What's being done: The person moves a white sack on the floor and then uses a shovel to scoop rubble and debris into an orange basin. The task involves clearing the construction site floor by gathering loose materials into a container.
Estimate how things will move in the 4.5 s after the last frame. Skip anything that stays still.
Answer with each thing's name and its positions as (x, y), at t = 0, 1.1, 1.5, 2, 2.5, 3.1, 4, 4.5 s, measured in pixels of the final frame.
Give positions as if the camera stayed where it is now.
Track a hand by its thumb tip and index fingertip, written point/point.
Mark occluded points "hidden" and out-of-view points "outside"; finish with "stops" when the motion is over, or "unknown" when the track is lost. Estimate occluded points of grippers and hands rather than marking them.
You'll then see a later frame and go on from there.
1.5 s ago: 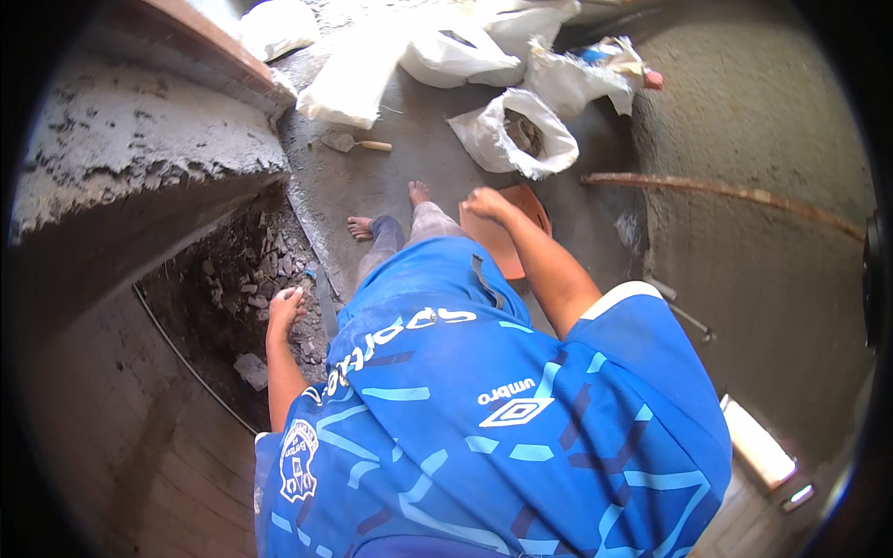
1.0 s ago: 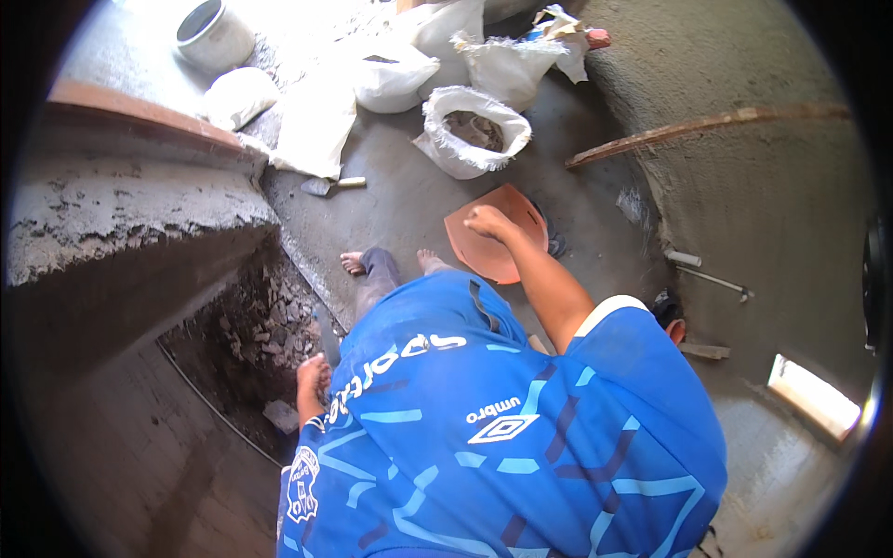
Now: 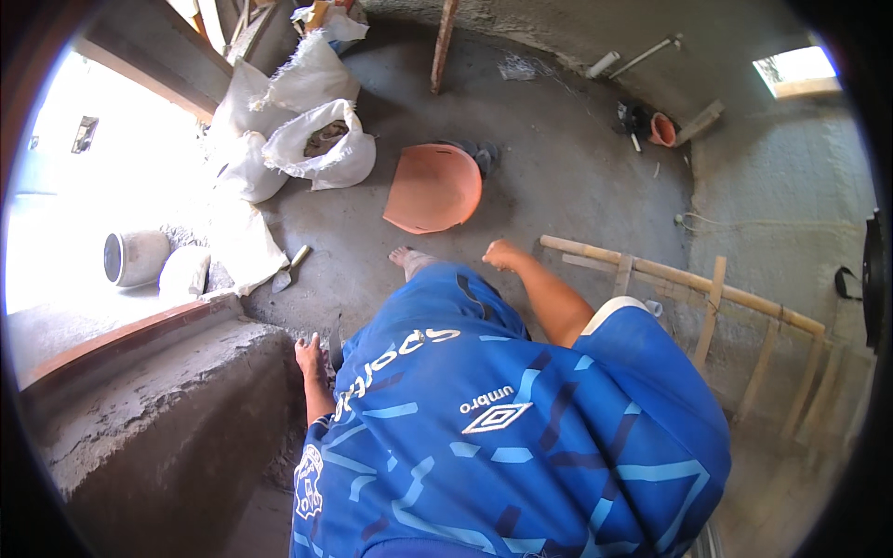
orange plastic scoop basin: (434, 188) (434, 188) (434, 188) (434, 188) (422, 197) (387, 238) (272, 399) (304, 431)
left hand: (313, 333)/(300, 335) (373, 324)/(380, 332) (464, 322)/(464, 338) (473, 322)/(440, 342) (472, 321)/(442, 344) (410, 310)/(424, 307) (388, 516)/(388, 503) (440, 448)/(448, 447)
right hand: (483, 260)/(491, 261) (511, 229)/(516, 229) (509, 216)/(513, 214) (478, 194)/(490, 184) (454, 192)/(459, 196) (416, 223)/(421, 220) (259, 383)/(265, 378) (277, 435)/(279, 430)

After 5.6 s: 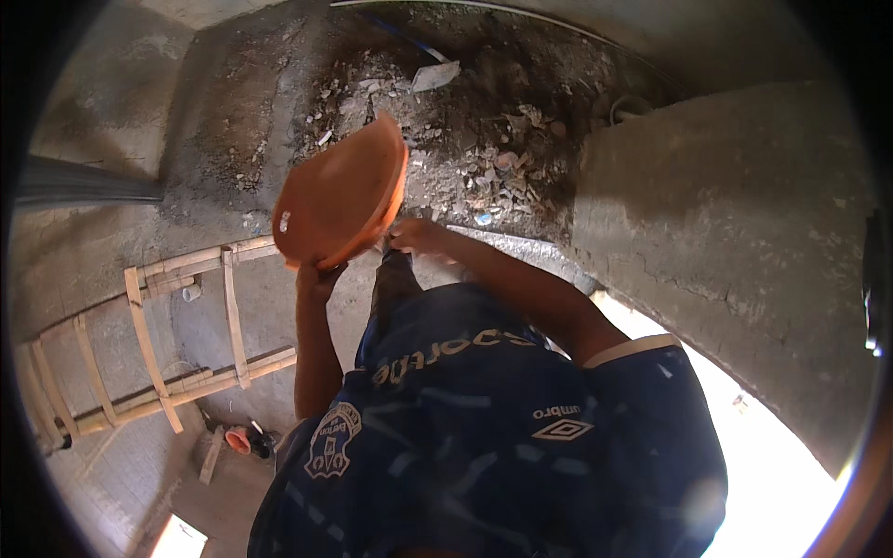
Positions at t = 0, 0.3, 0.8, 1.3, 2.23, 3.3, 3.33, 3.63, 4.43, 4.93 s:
orange plastic scoop basin: (342, 193) (297, 218) (288, 206) (296, 205) (367, 209) (343, 226) (340, 223) (322, 233) (337, 232) (336, 233)
hoe with blue handle: (434, 59) (434, 59) (434, 59) (434, 59) (434, 59) (436, 61) (437, 58) (471, 63) (477, 180) (486, 177)
left hand: (319, 251)/(325, 245) (279, 256)/(282, 258) (258, 234)/(262, 237) (269, 239)/(275, 243) (344, 231)/(339, 233) (321, 248)/(319, 253) (317, 246)/(316, 251) (299, 262)/(300, 267) (307, 249)/(308, 254) (301, 255)/(302, 257)
right hand: (393, 244)/(395, 244) (525, 272)/(532, 275) (476, 255)/(482, 257) (507, 200)/(513, 200) (445, 85)/(446, 75) (451, 49)/(460, 45) (454, 47)/(464, 43) (484, 45)/(506, 39) (508, 181)/(512, 185) (517, 184)/(522, 192)

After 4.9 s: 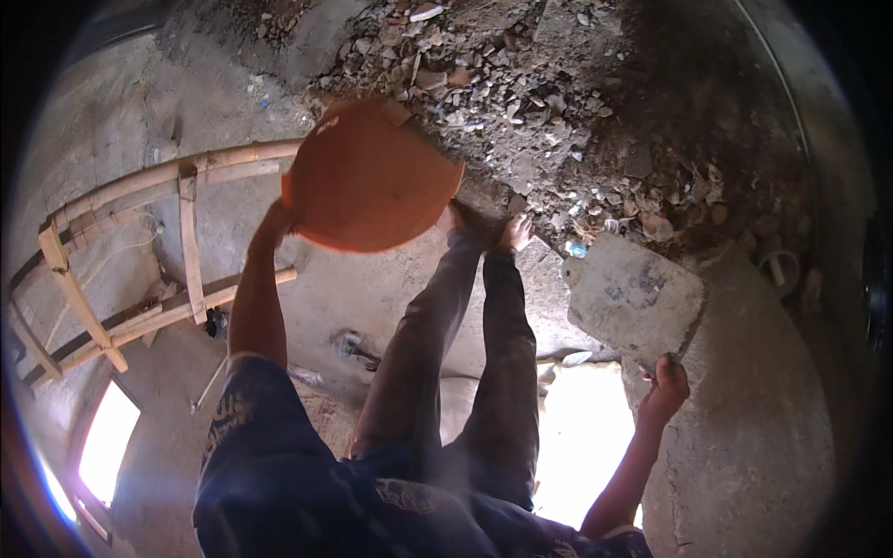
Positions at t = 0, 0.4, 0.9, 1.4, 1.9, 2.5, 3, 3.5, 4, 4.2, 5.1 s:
orange plastic scoop basin: (371, 176) (378, 189) (374, 188) (374, 168) (373, 191) (396, 176) (406, 177) (405, 183) (392, 177) (406, 181) (470, 180)
hoe with blue handle: (642, 296) (625, 293) (615, 295) (620, 296) (609, 301) (601, 300) (610, 243) (574, 134) (565, 136) (574, 145) (574, 145)
left hand: (303, 208)/(304, 209) (312, 228)/(313, 217) (294, 213)/(294, 213) (296, 184)/(294, 189) (289, 209)/(286, 217) (331, 208)/(329, 209) (368, 219)/(365, 214) (355, 227)/(354, 220) (353, 218)/(348, 209) (347, 216)/(347, 203) (400, 209)/(393, 195)
right hand: (666, 357)/(660, 360) (653, 347)/(651, 354) (645, 348)/(644, 352) (644, 349)/(642, 356) (636, 353)/(634, 360) (627, 349)/(626, 357) (632, 283)/(628, 286) (590, 143)/(599, 149) (561, 166)/(568, 173) (496, 213)/(502, 223) (566, 198)/(564, 202)

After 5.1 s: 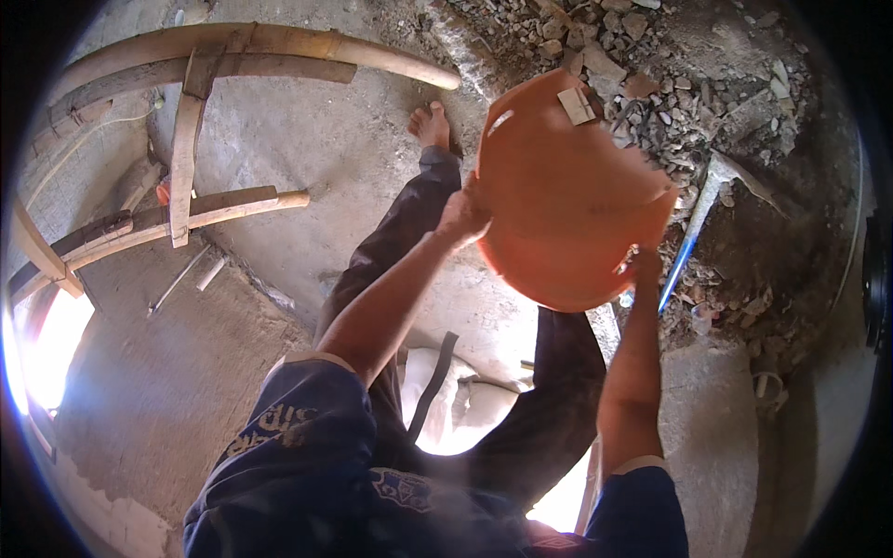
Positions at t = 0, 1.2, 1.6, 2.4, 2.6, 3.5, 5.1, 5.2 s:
orange plastic scoop basin: (572, 195) (571, 187) (571, 187) (571, 187) (571, 187) (571, 187) (536, 179) (540, 182)
hoe with blue handle: (702, 209) (702, 209) (702, 209) (702, 209) (702, 209) (702, 209) (677, 200) (680, 204)
left hand: (485, 201)/(478, 176) (450, 120)/(436, 120) (449, 87)/(448, 89) (531, 215)/(529, 216) (553, 257)/(552, 257) (604, 270)/(601, 254) (479, 200)/(464, 191) (477, 210)/(465, 198)
right hand: (641, 243)/(636, 245) (602, 314)/(606, 309) (593, 307)/(596, 301) (586, 294)/(596, 286) (620, 258)/(633, 241) (639, 254)/(651, 242) (660, 244)/(673, 238) (660, 240)/(673, 234)

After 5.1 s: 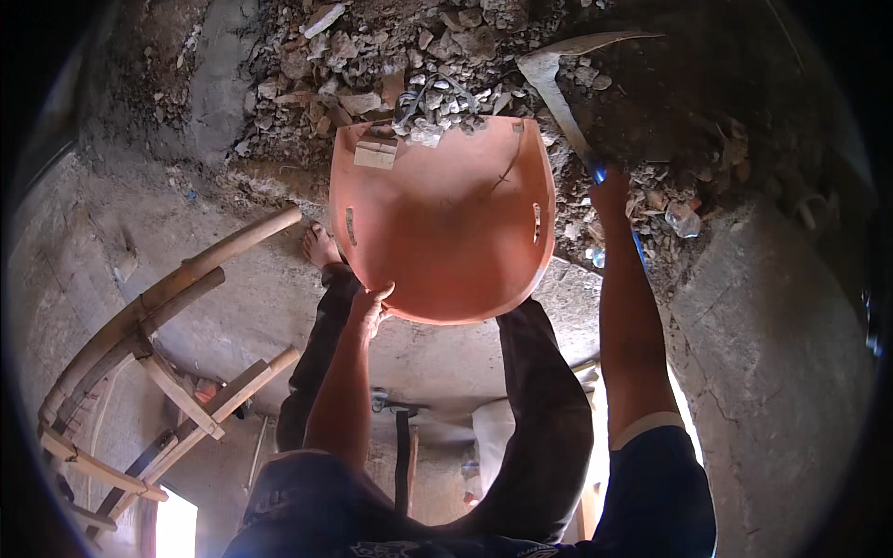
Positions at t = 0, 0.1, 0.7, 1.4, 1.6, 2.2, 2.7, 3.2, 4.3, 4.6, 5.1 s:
orange plastic scoop basin: (442, 220) (448, 220) (440, 235) (419, 229) (405, 239) stops
hoe with blue handle: (576, 137) (582, 138) (656, 110) (678, 11) (550, 0) (499, 15) (503, 260) hidden (447, 211) (446, 269) hidden
left hand: (393, 279)/(384, 275) (396, 288)/(389, 280) (368, 297)/(365, 282) (352, 260)/(316, 250) (411, 224)/(424, 197) (498, 413)/(475, 413) (460, 491)/(448, 490) (588, 147)/(560, 160) (442, 479)/(421, 491) (422, 499)/(412, 494) (563, 90)/(543, 98)
right hand: (603, 189)/(612, 172) (600, 186)/(610, 169) (661, 150)/(678, 152) unknown

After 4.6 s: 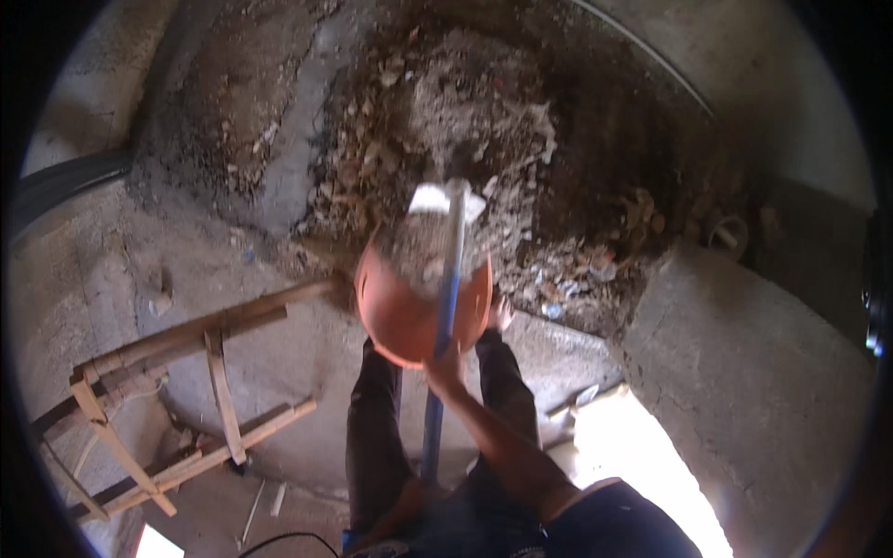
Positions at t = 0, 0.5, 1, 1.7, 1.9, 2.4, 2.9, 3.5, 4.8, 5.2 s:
hoe with blue handle: (449, 290) (487, 71) (450, 140) (490, 61) (484, 99) (464, 162) (459, 154) (524, 55) (484, 59) (440, 119)
left hand: (435, 486)/(426, 485) (499, 198)/(491, 203) (474, 306)/(466, 312) (491, 191)/(482, 197) (491, 219)/(484, 226) (433, 340)/(430, 345) (436, 341)/(432, 346) (513, 218)/(504, 213) (502, 237)/(491, 241) (489, 291)/(486, 296)
right hand: (429, 346)/(448, 330) (480, 68)/(505, 58) (440, 189)/(464, 168) (481, 63)/(491, 68) (474, 105)/(483, 109) (445, 203)/(454, 202) (441, 203)/(451, 206) (495, 72)/(507, 75) (465, 103)/(475, 103) (440, 162)/(450, 158)

